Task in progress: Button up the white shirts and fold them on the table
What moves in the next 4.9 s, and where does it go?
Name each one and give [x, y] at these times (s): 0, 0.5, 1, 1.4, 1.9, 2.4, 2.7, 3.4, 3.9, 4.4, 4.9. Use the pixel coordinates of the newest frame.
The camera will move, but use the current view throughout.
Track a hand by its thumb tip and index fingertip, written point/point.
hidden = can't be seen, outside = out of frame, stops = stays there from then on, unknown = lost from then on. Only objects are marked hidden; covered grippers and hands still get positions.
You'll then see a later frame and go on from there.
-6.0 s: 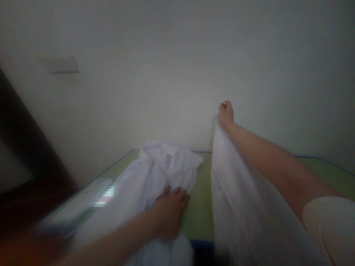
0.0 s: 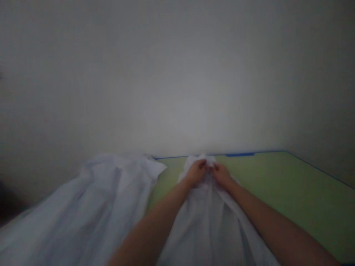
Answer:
white button-up shirt: [212, 220] [210, 224] [211, 230] [211, 233] [209, 235] stops
left hand: [206, 167]/[209, 164] [206, 168]/[206, 164] [204, 168]/[205, 170] [205, 171]/[206, 173] [204, 172]/[206, 173] [206, 175]/[208, 176] [207, 176]/[209, 177] [207, 177]/[209, 179] [207, 179]/[210, 180] [205, 176]/[207, 176] [204, 175]/[206, 175]

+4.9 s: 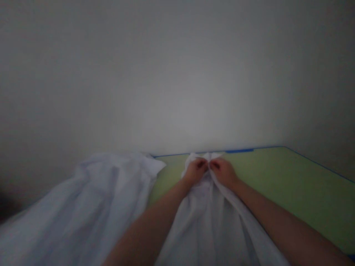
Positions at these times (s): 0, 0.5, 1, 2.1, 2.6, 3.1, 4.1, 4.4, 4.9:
left hand: [207, 165]/[209, 165] [209, 165]/[211, 168] [209, 166]/[211, 169] [199, 181]/[202, 172] [204, 178]/[203, 175] [204, 177]/[204, 179] [207, 180]/[208, 181] [205, 182]/[206, 178] [206, 183]/[205, 180]
right hand: [211, 166]/[209, 165] [211, 167]/[211, 168] [212, 167]/[213, 169] [213, 164]/[214, 169] [212, 165]/[215, 169] [214, 171]/[219, 175] [211, 180]/[214, 185] [212, 182]/[213, 187] [212, 180]/[209, 182]

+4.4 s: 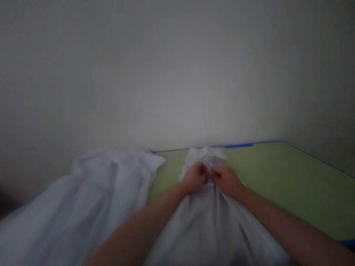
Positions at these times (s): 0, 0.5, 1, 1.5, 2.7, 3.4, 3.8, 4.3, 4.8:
right hand: [212, 176]/[214, 180] [213, 174]/[210, 176] [212, 179]/[209, 179] [213, 179]/[208, 179] [213, 177]/[208, 177] [213, 177]/[212, 178] [214, 176]/[212, 177] [213, 176]/[215, 178] [215, 169]/[214, 172]

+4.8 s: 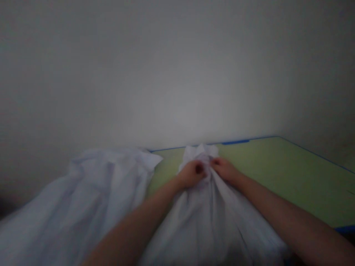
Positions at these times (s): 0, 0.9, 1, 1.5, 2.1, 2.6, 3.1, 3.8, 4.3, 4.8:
white button-up shirt: [209, 212] [212, 219] [212, 218] [210, 218] [212, 222] stops
left hand: [205, 175]/[203, 173] [202, 190]/[202, 192] [204, 188]/[204, 191] [209, 195]/[208, 197] [213, 198]/[211, 201] [212, 198]/[210, 201] [212, 197]/[210, 200] [216, 195]/[213, 193] [214, 193]/[213, 194] [215, 194]/[217, 195]
right hand: [210, 165]/[210, 168] [226, 193]/[233, 195] [218, 176]/[226, 180] [212, 189]/[215, 193] [216, 191]/[217, 196] [217, 195]/[216, 201] [218, 200]/[216, 205] [218, 197]/[215, 198] [219, 193]/[221, 200] [222, 194]/[223, 198]

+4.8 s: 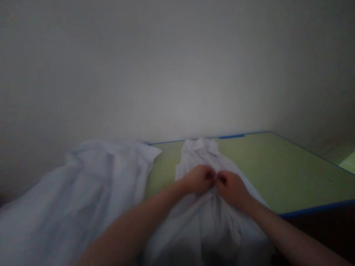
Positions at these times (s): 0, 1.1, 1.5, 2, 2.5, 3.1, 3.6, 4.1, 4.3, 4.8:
white button-up shirt: [210, 207] [206, 183] [203, 176] [209, 188] [208, 193] [205, 189] stops
left hand: [212, 181]/[213, 182] [204, 179]/[197, 166] [200, 170]/[193, 165] [195, 192]/[188, 181] [190, 179]/[194, 171] [200, 180]/[195, 182] [201, 179]/[196, 180] [202, 181]/[199, 182] stops
right hand: [218, 181]/[218, 185] [201, 120]/[200, 122] [196, 112]/[195, 112] [205, 151]/[209, 154] [206, 164]/[210, 166] [207, 171]/[215, 175] [208, 179]/[210, 181] [208, 182]/[209, 186] stops

